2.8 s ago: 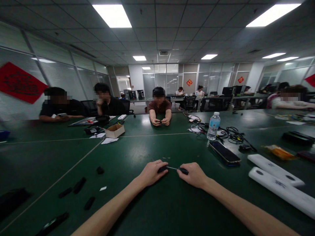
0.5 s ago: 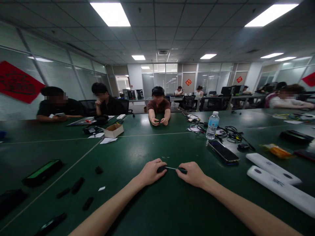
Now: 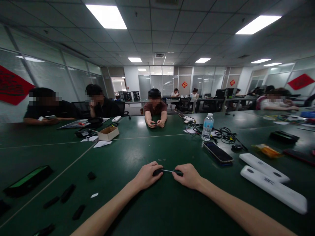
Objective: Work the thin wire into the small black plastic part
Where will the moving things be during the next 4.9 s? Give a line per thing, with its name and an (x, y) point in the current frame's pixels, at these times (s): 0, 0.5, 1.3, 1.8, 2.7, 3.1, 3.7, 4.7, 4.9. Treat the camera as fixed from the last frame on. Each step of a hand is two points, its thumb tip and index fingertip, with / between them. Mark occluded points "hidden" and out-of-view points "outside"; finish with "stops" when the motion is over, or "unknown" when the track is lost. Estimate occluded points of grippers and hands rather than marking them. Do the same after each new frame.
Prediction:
small black plastic part: (157, 172) (158, 171) (157, 173) (155, 173) (154, 177) (154, 176) (158, 149) stops
thin metal tool with black handle: (175, 172) (174, 171) (174, 174) (173, 174) (172, 175) (172, 174) (169, 149) stops
left hand: (162, 173)/(164, 168) (162, 173)/(164, 168) (160, 174)/(163, 170) (159, 175)/(163, 170) (157, 178)/(162, 172) (157, 177)/(162, 172) (161, 149)/(163, 148) stops
right hand: (174, 173)/(174, 175) (174, 173)/(175, 175) (172, 174)/(175, 177) (173, 176)/(174, 179) (172, 175)/(172, 179) (172, 175)/(172, 176) (168, 148)/(171, 151) (167, 148)/(172, 153) (168, 148)/(172, 153)

